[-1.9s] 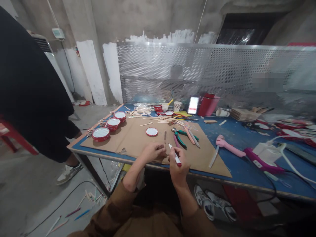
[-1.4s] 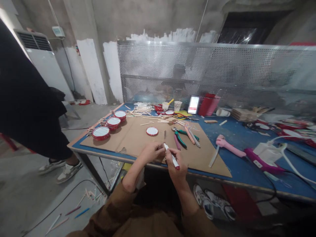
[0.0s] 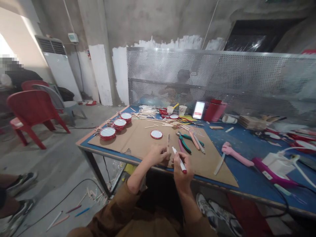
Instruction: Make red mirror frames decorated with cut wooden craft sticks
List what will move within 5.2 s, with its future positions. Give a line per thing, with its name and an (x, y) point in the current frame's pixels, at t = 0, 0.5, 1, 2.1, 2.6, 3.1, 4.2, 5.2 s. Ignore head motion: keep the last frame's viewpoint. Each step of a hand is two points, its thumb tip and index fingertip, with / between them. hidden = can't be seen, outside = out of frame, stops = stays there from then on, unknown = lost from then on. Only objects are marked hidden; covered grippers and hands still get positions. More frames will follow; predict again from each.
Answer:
wooden craft stick: (168, 144) (168, 143) (168, 144) (168, 144) (168, 144) (168, 142) (177, 139) (170, 138)
white marker with red end: (180, 161) (178, 161) (176, 160) (179, 160) (184, 156) (208, 142) stops
right hand: (177, 155)/(176, 154) (175, 155)/(174, 155) (173, 155)/(172, 155) (176, 155)/(175, 154) (181, 151)/(179, 151) (204, 140)/(204, 140) (175, 138)/(176, 143) (167, 141)/(168, 145)

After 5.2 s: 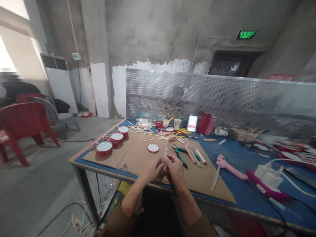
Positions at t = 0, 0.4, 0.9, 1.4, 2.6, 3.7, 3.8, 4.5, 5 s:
wooden craft stick: (166, 152) (167, 152) (160, 152) (160, 153) (160, 154) (160, 154) (160, 153) (161, 153) (158, 153)
left hand: (163, 164)/(162, 168) (163, 162)/(161, 168) (158, 158)/(159, 160) (158, 158)/(159, 160) (158, 158)/(159, 161) (157, 158)/(159, 161) (157, 158)/(159, 162) (158, 158)/(159, 161) (157, 157)/(156, 160)
right hand: (163, 155)/(165, 159) (165, 156)/(165, 162) (161, 159)/(158, 163) (161, 161)/(159, 166) (161, 161)/(160, 165) (161, 161)/(159, 164) (161, 161)/(159, 164) (161, 161)/(160, 165) (157, 163)/(158, 167)

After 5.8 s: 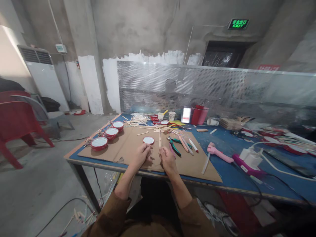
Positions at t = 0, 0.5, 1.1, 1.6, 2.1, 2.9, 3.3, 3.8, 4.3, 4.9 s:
wooden craft stick: (160, 144) (151, 145) (148, 145) (153, 146) (154, 143) stops
left hand: (152, 147)/(152, 149) (154, 151)/(154, 153) (151, 145)/(150, 148) (157, 151)/(154, 153) (157, 150)/(154, 153) stops
right hand: (160, 147)/(159, 155) (152, 152)/(152, 160) (177, 145)/(180, 153) (198, 139)/(196, 141) (190, 134)/(189, 136) (180, 131)/(180, 133) (181, 131)/(181, 133) (181, 131)/(180, 132) (177, 130)/(174, 131) (170, 127)/(171, 130)

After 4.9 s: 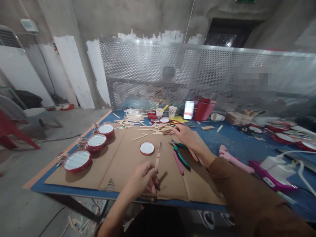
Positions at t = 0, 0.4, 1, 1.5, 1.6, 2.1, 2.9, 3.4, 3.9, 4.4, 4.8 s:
dark pink marker: (178, 163) (178, 163) (185, 163) (193, 164) (187, 165) (179, 167) (177, 166) (178, 166) (179, 173) (175, 171) (175, 170)
left hand: (160, 167)/(156, 172) (160, 168)/(157, 170) (162, 171)/(159, 174) (161, 173)/(161, 178) (161, 174)/(160, 179) (160, 174)/(158, 179) (159, 174)/(156, 179) (159, 173)/(156, 180) (160, 172)/(159, 179) stops
right hand: (173, 128)/(174, 132) (183, 143)/(181, 146) (175, 167)/(174, 168) (189, 157)/(183, 155) (186, 159)/(179, 157) (174, 163)/(173, 160) (171, 163)/(170, 158) (171, 162)/(170, 158) (174, 167)/(171, 165) (169, 165)/(167, 164) (169, 166)/(167, 163)

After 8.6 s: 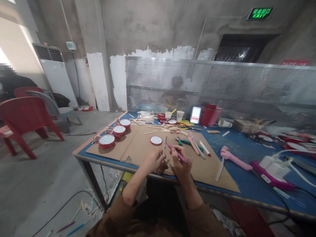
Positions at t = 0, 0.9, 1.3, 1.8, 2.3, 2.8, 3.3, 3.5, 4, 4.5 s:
dark pink marker: (177, 153) (177, 153) (177, 153) (179, 154) (184, 151) (192, 150) (192, 151) (197, 149) (189, 147) (191, 152)
right hand: (173, 150)/(172, 148) (173, 150)/(171, 148) (172, 150)/(170, 147) (174, 149)/(173, 147) (180, 149)/(179, 147) (187, 149)/(188, 145) (188, 150)/(188, 145) (192, 149)/(191, 144) (189, 148)/(185, 144) (196, 143)/(198, 140)

